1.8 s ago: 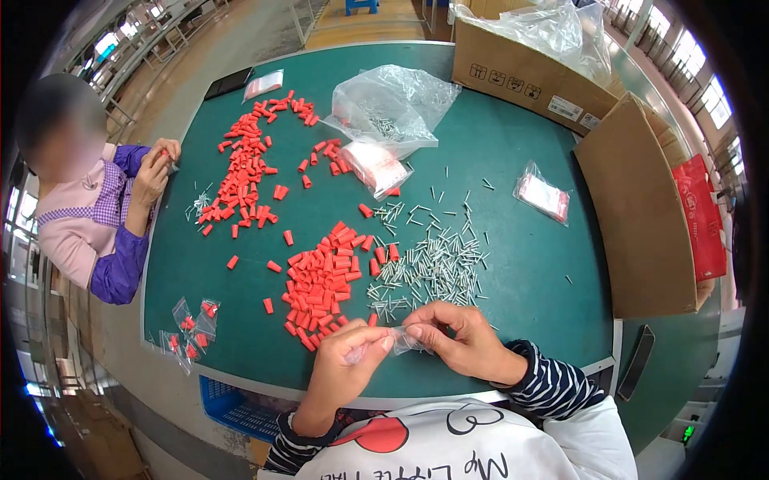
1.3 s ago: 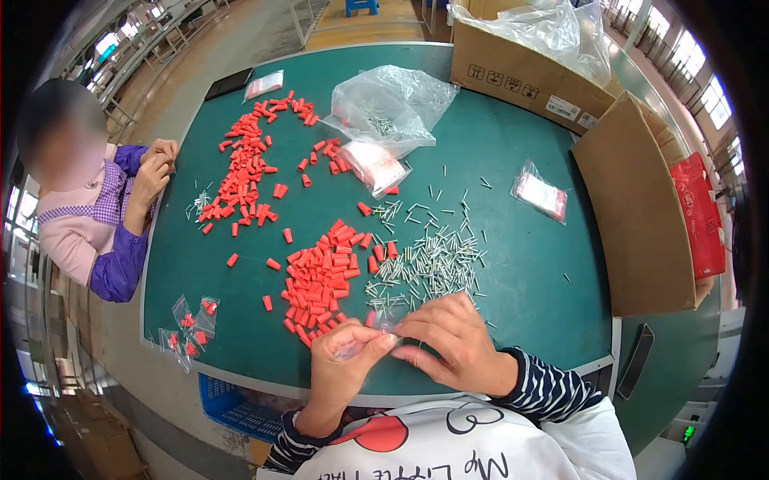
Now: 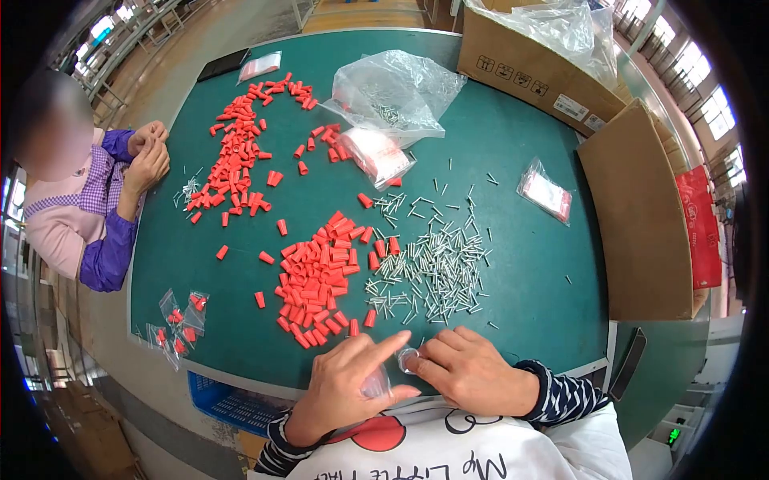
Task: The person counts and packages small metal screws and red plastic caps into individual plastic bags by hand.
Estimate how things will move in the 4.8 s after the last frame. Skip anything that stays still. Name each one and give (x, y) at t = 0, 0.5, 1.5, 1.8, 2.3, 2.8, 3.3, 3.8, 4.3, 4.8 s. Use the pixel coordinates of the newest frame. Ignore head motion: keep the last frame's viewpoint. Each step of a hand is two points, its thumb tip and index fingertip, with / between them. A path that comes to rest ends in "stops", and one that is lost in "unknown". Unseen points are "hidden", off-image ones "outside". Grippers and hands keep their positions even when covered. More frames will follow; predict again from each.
stack of small clear zip bags: (374, 383) (371, 381) (336, 378) (339, 375) (329, 388) (315, 395) (320, 386) (314, 381) (315, 386) (322, 387)
small clear zip bag: (407, 359) (389, 357) (355, 360) (359, 357) (349, 368) (334, 376) (337, 366) (338, 365) (359, 355) (360, 358)
pinch of small metal screws: hidden hidden (390, 309) (373, 346) hidden hidden hidden hidden hidden hidden
red plastic cap: (370, 318) (370, 318) (370, 318) (370, 318) (356, 326) (342, 333) (343, 367) (349, 361) (340, 360) (330, 359)
red plastic cap: (353, 328) (353, 328) (353, 328) (353, 328) (353, 328) (353, 328) (348, 343) (343, 361) (333, 358) (322, 355)
left hand: (410, 385)/(406, 344) (394, 367)/(384, 333) (365, 369)/(351, 339) (369, 366)/(355, 335) (357, 375)/(343, 347) (344, 384)/(329, 355) (351, 375)/(330, 347) (362, 369)/(334, 352) (350, 358)/(343, 351) (358, 359)/(351, 355)
right hand: (430, 382)/(410, 361) (421, 388)/(391, 358) (402, 312)/(401, 302) (377, 356)/(370, 347) (372, 330)/(360, 320) (357, 339)/(342, 332) (356, 375)/(330, 363) (361, 375)/(345, 356) (373, 353)/(372, 349) (369, 361)/(370, 357)

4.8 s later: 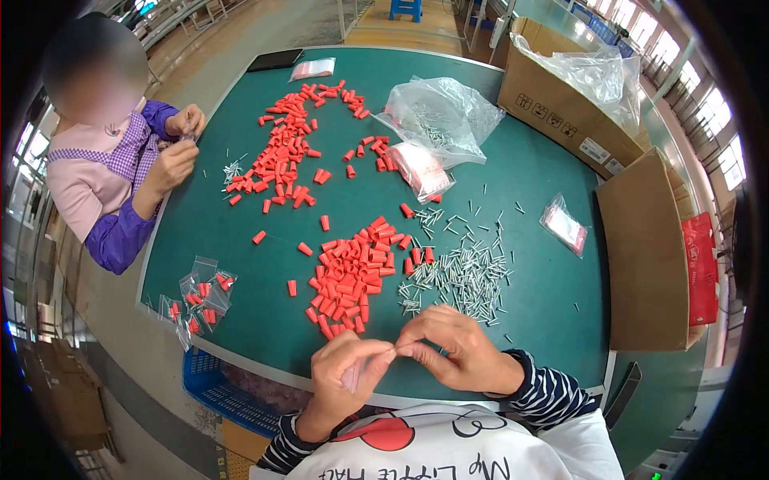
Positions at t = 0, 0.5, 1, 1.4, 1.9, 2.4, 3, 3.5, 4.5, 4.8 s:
stack of small clear zip bags: (352, 376) (348, 368) (344, 356) (361, 355) (345, 350) (355, 350) (351, 360) (370, 352) (381, 378) (379, 380)
small clear zip bag: (394, 350) (343, 333) hidden hidden hidden hidden hidden hidden hidden hidden
small clear zip bag: hidden hidden (364, 349) (379, 341) (402, 327) (410, 344) (395, 338) (406, 332) (414, 361) (415, 351)
left hand: (391, 352)/(384, 347) (336, 335)/(353, 318) (353, 337)/(366, 330) (369, 335)/(383, 326) (356, 327)/(363, 310) (392, 334)/(393, 325) (403, 353)/(381, 350) (408, 350)/(395, 341) (401, 362)/(399, 360) (399, 359)/(397, 360)
right hand: (404, 353)/(406, 349) (369, 323)/(364, 314) (371, 351)/(365, 330) (394, 342)/(396, 329) (413, 327)/(417, 317) (420, 327)/(417, 322) (417, 340)/(412, 331) (416, 351)/(418, 344) (427, 378)/(417, 359) (435, 375)/(427, 357)

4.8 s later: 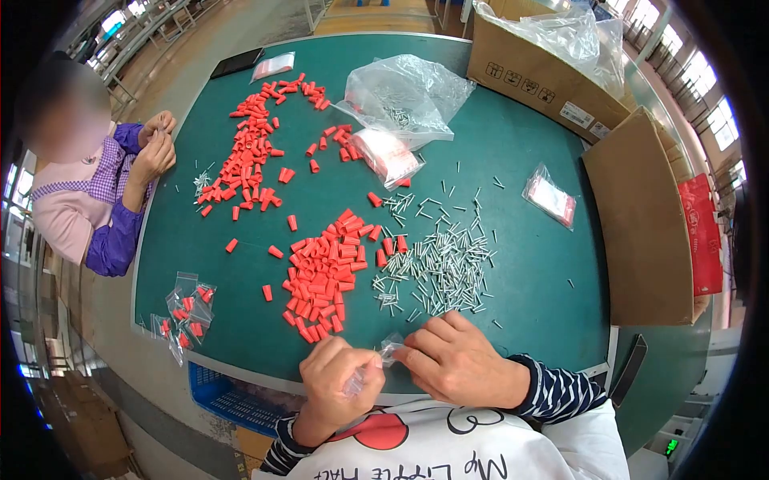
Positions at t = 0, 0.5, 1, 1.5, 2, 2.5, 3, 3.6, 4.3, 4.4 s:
stack of small clear zip bags: (354, 382) (360, 374) (342, 362) (341, 358) (341, 358) (337, 358) (332, 352) (328, 351) (314, 355) (309, 354)
small clear zip bag: (390, 349) (386, 361) (368, 353) (366, 347) (363, 349) (361, 350) (356, 343) (350, 340) (364, 339) (361, 333)
pinch of small metal screws: hidden hidden hidden (391, 306) (372, 343) hidden hidden hidden hidden hidden
pair of red plastic caps: hidden hidden hidden hidden hidden (329, 275) (349, 306) (352, 343) (365, 342) (360, 333)
left hand: (374, 358)/(371, 360) (398, 378)/(393, 340) (380, 361)/(367, 333) (379, 356)/(364, 325) (379, 355)/(363, 325) (377, 358)/(360, 328) (370, 350)/(349, 322) (381, 354)/(341, 340) (357, 347)/(348, 335) (349, 339)/(340, 329)
right hand: (415, 372)/(404, 354) (419, 378)/(396, 366) (389, 310)/(390, 297) (392, 316)/(387, 308) (376, 356)/(363, 337) (348, 291)/(335, 278) (353, 320)/(340, 302) (374, 357)/(358, 334) (378, 343)/(366, 324) (378, 350)/(364, 321)

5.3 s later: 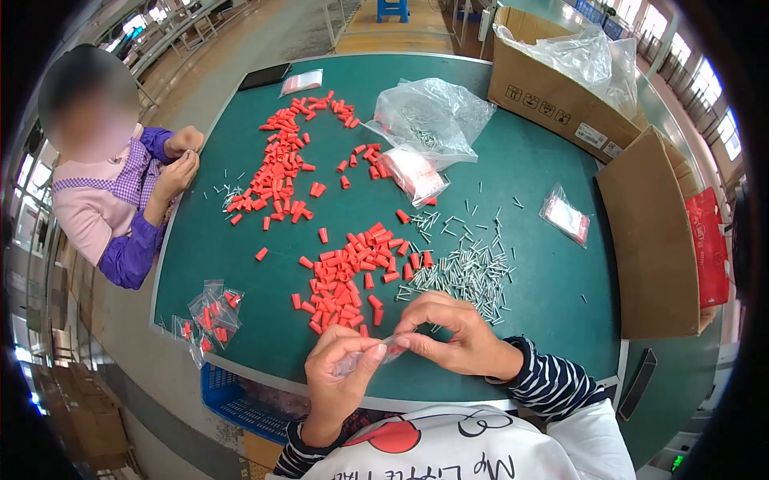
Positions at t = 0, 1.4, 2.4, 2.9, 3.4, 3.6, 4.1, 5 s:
stack of small clear zip bags: (346, 365) (328, 389) (330, 367) (339, 354) (353, 348) (355, 347) (352, 345) (344, 344)
small clear zip bag: (392, 348) (366, 372) hidden hidden hidden hidden hidden hidden
small clear zip bag: hidden hidden (360, 352) (394, 331) (403, 338) (407, 335) (401, 337) (390, 332)
left hand: (382, 348)/(376, 343) (362, 373)/(355, 369) (342, 350)/(347, 331) (353, 333)/(353, 310) (392, 337)/(389, 318) (392, 338)/(394, 321) (393, 336)/(392, 322) (396, 342)/(373, 340)
right hand: (402, 346)/(405, 336) (381, 376)/(378, 369) (371, 353)/(362, 342) (401, 325)/(399, 321) (410, 329)/(405, 324) (412, 324)/(409, 319) (405, 340)/(402, 333) (408, 338)/(399, 313)

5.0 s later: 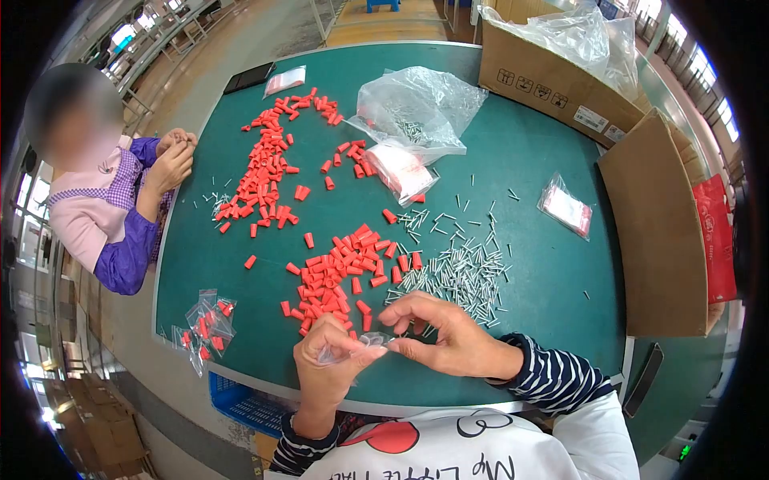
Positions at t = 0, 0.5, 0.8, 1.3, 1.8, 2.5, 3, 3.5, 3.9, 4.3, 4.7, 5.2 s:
stack of small clear zip bags: (328, 355) (356, 360) (354, 352) (364, 361) (343, 374) (343, 368) (337, 370) (311, 384) (312, 381) (325, 374) (333, 368) (343, 367)
small clear zip bag: (375, 342) (383, 346) (383, 336) (386, 348) (372, 360) (369, 356) (365, 357) (335, 372) (336, 369) (347, 359) (352, 356) (361, 355)
pinch of small metal screws: hidden hidden hidden hidden hidden (377, 322) (368, 361) hidden hidden hidden hidden hidden
red plastic cap: (363, 307) (363, 307) (363, 307) (363, 307) (363, 307) (363, 307) (363, 307) (366, 322) (369, 333) (353, 367) (361, 352) (368, 354)
red plastic cap: (367, 322) (367, 322) (367, 322) (367, 322) (367, 322) (367, 322) (367, 322) hidden hidden hidden (359, 357) (366, 357)
left hand: (382, 351)/(358, 350) (399, 351)/(373, 351) (397, 353)/(380, 327) (396, 361)/(387, 329) (386, 368)/(369, 339) (384, 368)/(364, 337) (379, 365)/(356, 336) (353, 378)/(325, 349) (356, 375)/(328, 348) (365, 368)/(341, 340) (374, 359)/(348, 333) (380, 363)/(362, 331)
right hand: (393, 348)/(384, 322) (400, 347)/(401, 340) (404, 343)/(407, 337) (412, 361)/(392, 350) (400, 310)/(395, 294) (382, 334)/(381, 326) (373, 355)/(360, 339) (367, 334)/(365, 319) (373, 337)/(365, 324) (358, 373)/(334, 361) (368, 366)/(347, 347) (389, 351)/(355, 325)

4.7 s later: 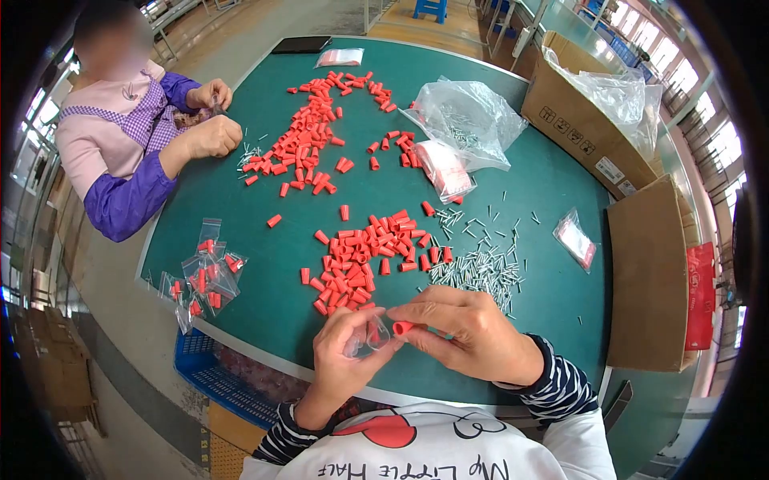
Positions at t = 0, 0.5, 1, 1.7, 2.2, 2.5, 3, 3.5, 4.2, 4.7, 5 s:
stack of small clear zip bags: (354, 344) (366, 345) (354, 338) (323, 376) (232, 365) (293, 365) (326, 340) (365, 339) (361, 336) (378, 339) (375, 336)
small clear zip bag: (376, 335) (387, 334) (393, 324) (368, 353) hidden hidden hidden hidden hidden hidden hidden
small clear zip bag: hidden hidden hidden hidden hidden (315, 344) (385, 319) (416, 313) (413, 322) (418, 328) (421, 321)
red plastic cap: (402, 328) (390, 336) (395, 324) (368, 353) hidden hidden hidden hidden hidden hidden hidden
left hand: (396, 342)/(379, 310) (403, 346)/(395, 310) (390, 335)/(385, 314) (360, 364)/(350, 357) (215, 344)/(224, 317) (294, 336)/(313, 313) (364, 322)/(367, 295) (404, 327)/(402, 313) (406, 334)/(400, 323) (425, 346)/(403, 332) (421, 340)/(413, 318)
right hand: (412, 342)/(397, 319) (429, 331)/(409, 298) (415, 332)/(413, 322) (385, 361)/(383, 356) (296, 374)/(280, 357) (322, 357)/(315, 328) (405, 316)/(389, 315) (434, 310)/(433, 292) (433, 324)/(429, 307) (443, 339)/(436, 334) (445, 329)/(445, 322)

